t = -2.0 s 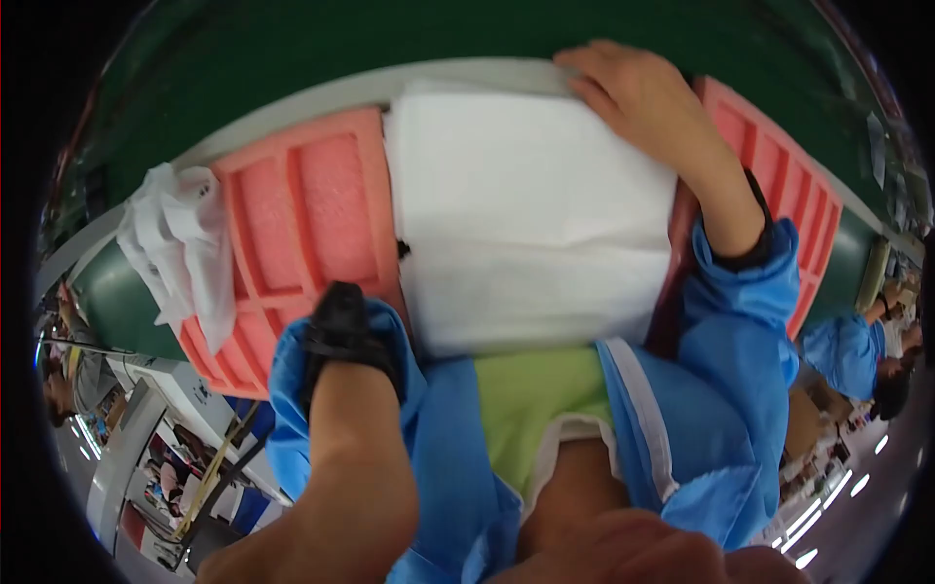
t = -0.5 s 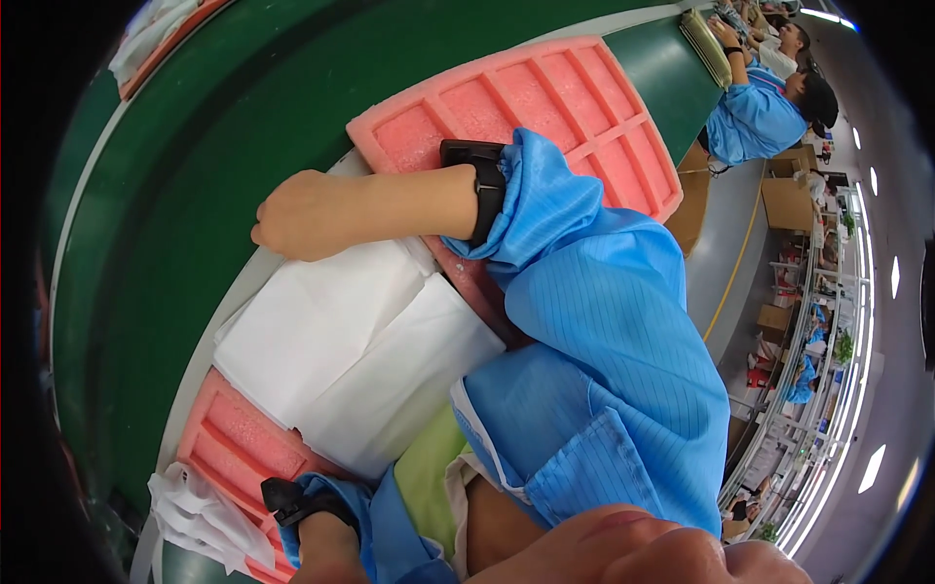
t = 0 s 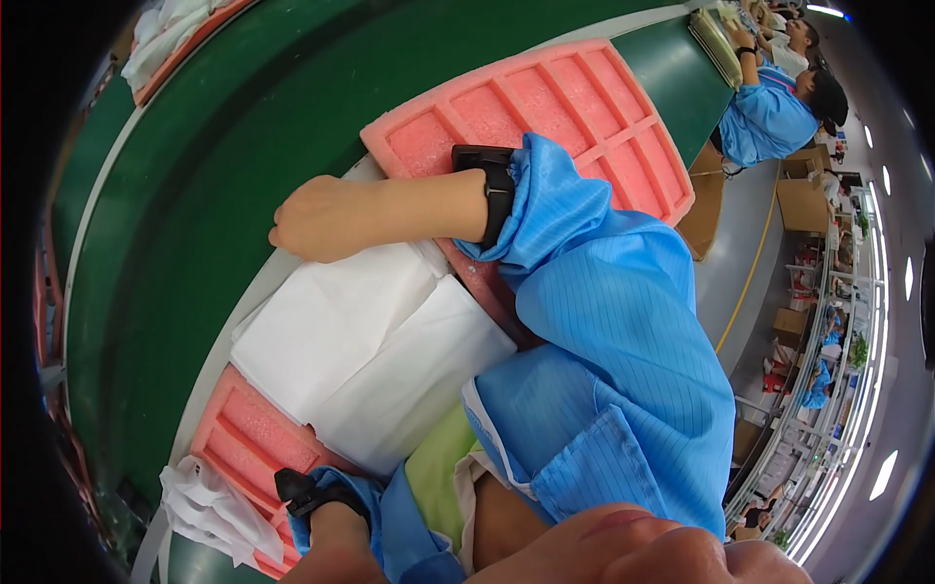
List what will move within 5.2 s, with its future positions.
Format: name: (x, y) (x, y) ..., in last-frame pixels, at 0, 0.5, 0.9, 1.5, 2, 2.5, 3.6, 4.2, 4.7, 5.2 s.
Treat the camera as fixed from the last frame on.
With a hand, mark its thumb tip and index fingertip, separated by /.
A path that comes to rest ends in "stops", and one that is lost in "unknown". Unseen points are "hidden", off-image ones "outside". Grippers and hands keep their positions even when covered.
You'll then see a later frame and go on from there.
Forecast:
left hand: outside outside outside outside outside outside outside outside outside (470, 552)/(491, 553)
right hand: (310, 239)/(303, 235) (313, 238)/(307, 232) (309, 242)/(303, 235) (308, 242)/(308, 235) (306, 245)/(306, 235) (307, 239)/(306, 230) (310, 214)/(296, 212) (308, 205)/(295, 204) (310, 205)/(297, 203) (308, 217)/(293, 217)

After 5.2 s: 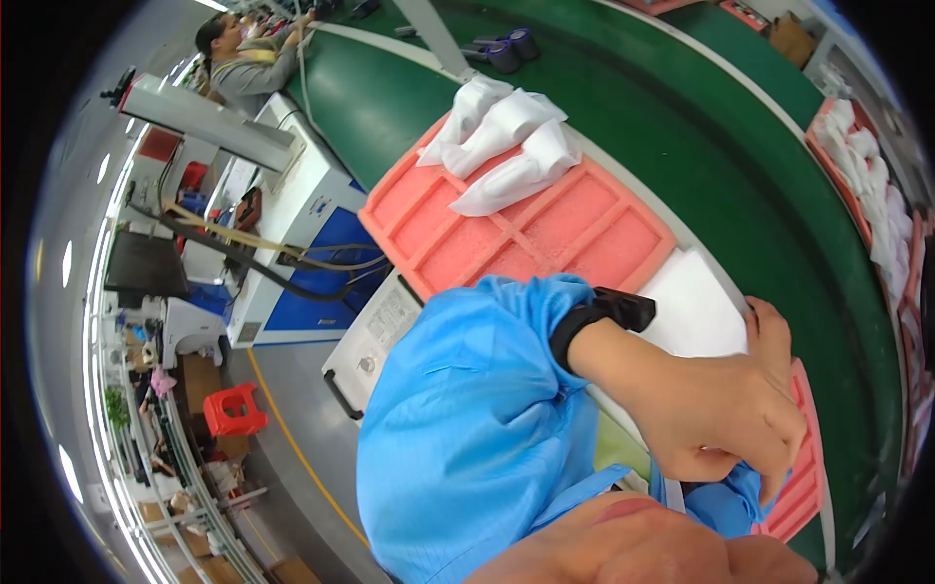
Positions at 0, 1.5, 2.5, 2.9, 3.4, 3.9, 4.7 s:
dark gray and purple handheld fan: (520, 45) (721, 180) (822, 321) (853, 356) (843, 351) (803, 309) (809, 312)
translucent white sleeve bag: hidden hidden hidden (729, 349) (767, 289) (760, 265) (781, 283)
left hand: (727, 477)/(751, 488) (706, 200)/(714, 151) (736, 378)/(742, 364) (751, 354)/(748, 343) (784, 307)/(782, 306) (780, 341)/(794, 326) (771, 339)/(807, 290)
right hand: (752, 313)/(749, 298) (751, 308)/(786, 264) (805, 326)/(828, 310) (830, 373)/(859, 342) (798, 371)/(829, 328) (756, 322)/(791, 287) (774, 326)/(810, 275)

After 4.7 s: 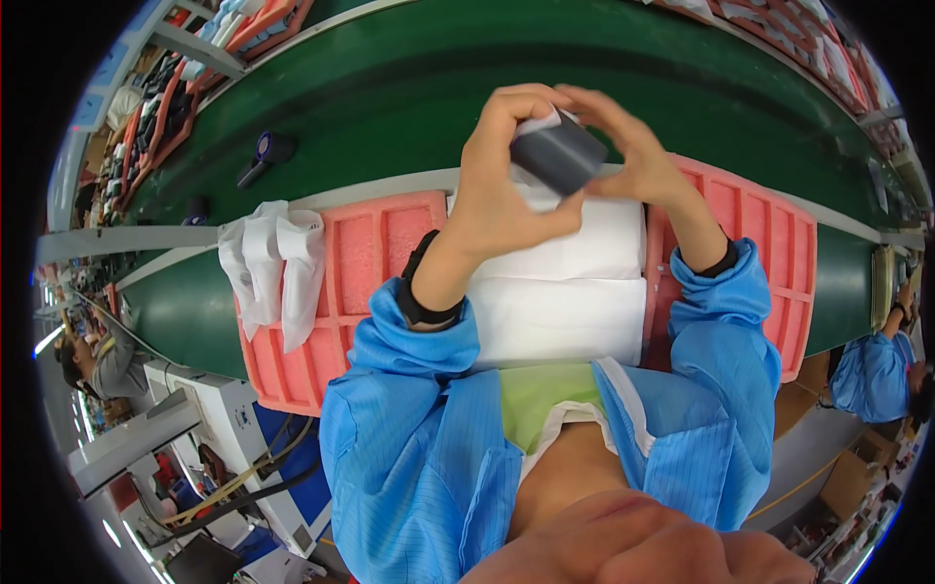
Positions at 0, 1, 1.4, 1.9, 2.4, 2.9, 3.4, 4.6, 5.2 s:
dark gray and purple handheld fan: (558, 153) (558, 139) (560, 130) (568, 133) (554, 159) (577, 118) (563, 131) (557, 151) (692, 89)
dark gray and purple handheld fan: (267, 155) (267, 155) (267, 155) (267, 155) (267, 155) (267, 155) (267, 155) (267, 155) (326, 143)
translucent white sleeve bag: (544, 134) (560, 123) (570, 139) (575, 141) (539, 162) (568, 112) (562, 126) (569, 139) (692, 92)
left hand: (581, 192)/(559, 119) (565, 147)/(539, 142) (549, 135)/(529, 127) (565, 149)/(548, 141) (513, 125)/(505, 133) (541, 116)/(534, 106) (541, 123)/(534, 129) (523, 106)/(518, 109) (388, 119)/(344, 102)
right hand: (589, 165)/(570, 91) (597, 154)/(587, 125) (600, 154)/(588, 126) (603, 152)/(589, 119) (596, 160)/(569, 143) (592, 142)/(596, 115) (574, 157)/(575, 129) (577, 196)/(576, 170) (600, 115)/(600, 75)

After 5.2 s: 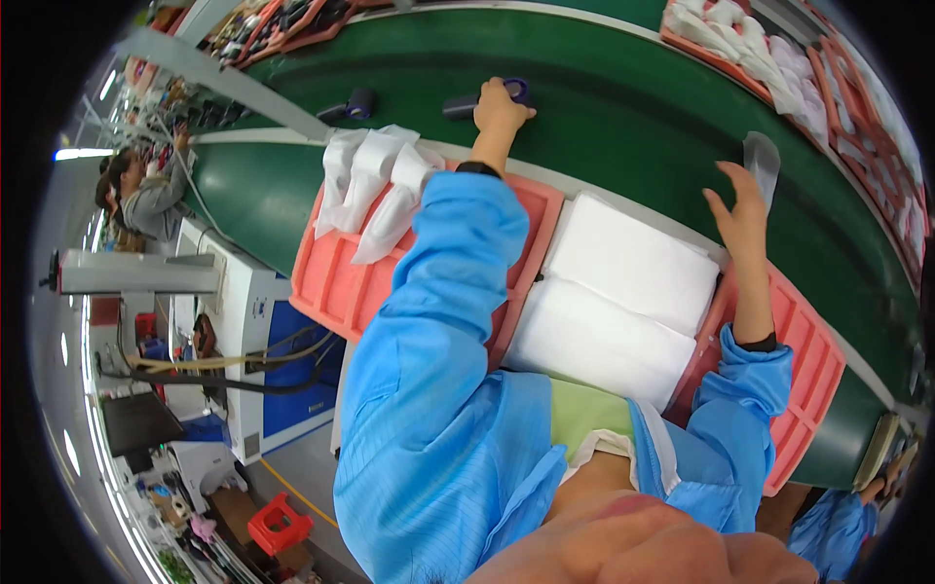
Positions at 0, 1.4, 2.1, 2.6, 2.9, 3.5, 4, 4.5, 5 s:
dark gray and purple handheld fan: (492, 99) (783, 194) (732, 184) (704, 190) (709, 194) (716, 195) (717, 192) (717, 180) (728, 167)
translucent white sleeve bag: hidden (669, 218) (653, 149) (657, 167) (672, 175) (683, 181) (726, 187) (722, 173) (727, 167)
left hand: (538, 111)/(507, 77) (672, 208)/(668, 199) (669, 160)/(667, 166) (681, 170)/(683, 164) (707, 245)/(718, 216) (686, 234)/(714, 186) (684, 213)/(692, 172) (681, 188)/(674, 172) (556, 77)/(529, 54)
right hand: (714, 193)/(728, 161) (779, 239)/(801, 195) (729, 228)/(747, 184) (696, 228)/(711, 187) (686, 222)/(702, 181) (681, 224)/(707, 178) (672, 241)/(680, 195) (684, 215)/(691, 191) (730, 192)/(741, 171)

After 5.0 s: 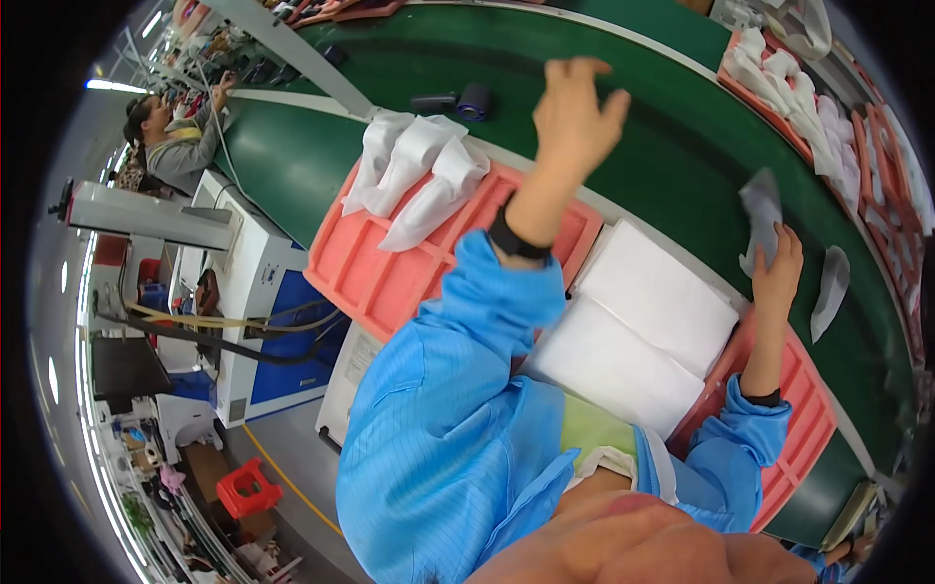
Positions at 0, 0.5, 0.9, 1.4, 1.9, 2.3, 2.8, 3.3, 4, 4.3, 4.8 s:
dark gray and purple handheld fan: (763, 219) (811, 245) stops
dark gray and purple handheld fan: (456, 102) (472, 111) (742, 226) (736, 236) (766, 243) (780, 273) (736, 250) (727, 246) (725, 258) (727, 230) (731, 228)
translucent white sleeve bag: (761, 219) (812, 246) stops
translucent white sleeve bag: hidden hidden hidden hidden (698, 290) (699, 247) (696, 215) (708, 238) (721, 237) (736, 227) (740, 227)
left hand: (616, 101)/(593, 73) (526, 119)/(506, 100) (721, 265)/(735, 214) (699, 332)/(709, 307) (707, 279)/(702, 268) (702, 229)/(694, 226) (722, 225)/(720, 221) (728, 306)/(745, 301) (719, 296)/(758, 234) (718, 226)/(718, 185) (723, 240)/(716, 224)
right hand: (758, 242)/(772, 224) (730, 244)/(736, 221) (718, 240)/(727, 210) (724, 255)/(748, 229) (767, 277)/(792, 238) (782, 310)/(802, 259) (727, 274)/(745, 231) (711, 271)/(734, 223) (695, 301)/(715, 234) (705, 271)/(724, 233) (716, 260)/(739, 241)

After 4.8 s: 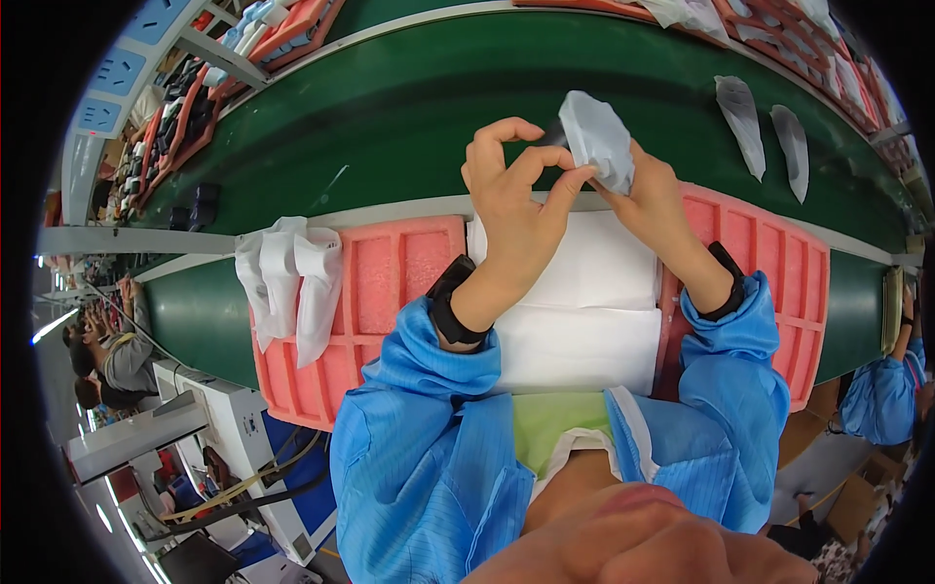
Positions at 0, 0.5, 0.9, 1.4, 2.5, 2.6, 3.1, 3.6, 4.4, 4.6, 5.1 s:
dark gray and purple handheld fan: (589, 147) (581, 165) (574, 166) (597, 143) (593, 152) (592, 153) (566, 170) (629, 107) (606, 100) (669, 101) (727, 110)
translucent white sleeve bag: (599, 140) (578, 162) (569, 160) (594, 137) (593, 152) (590, 152) (571, 167) (627, 101) (600, 97) (669, 101) (726, 107)
left hand: (581, 170)/(562, 160) (548, 131)/(545, 134) (519, 126)/(514, 130) (549, 134)/(543, 128) (562, 149)/(541, 157) (551, 146)/(534, 155) (490, 141)/(483, 137) (451, 117)/(438, 103) (436, 105)/(418, 134) (485, 117)/(461, 142) (501, 124)/(473, 145)
right hand: (599, 184)/(612, 150) (613, 193)/(607, 156) (618, 191)/(610, 160) (618, 179)/(623, 149) (581, 205)/(582, 191) (582, 207)/(581, 195) (571, 222)/(574, 219) (599, 146)/(597, 144) (607, 145)/(609, 129) (643, 125)/(636, 105) (616, 142)/(597, 134)

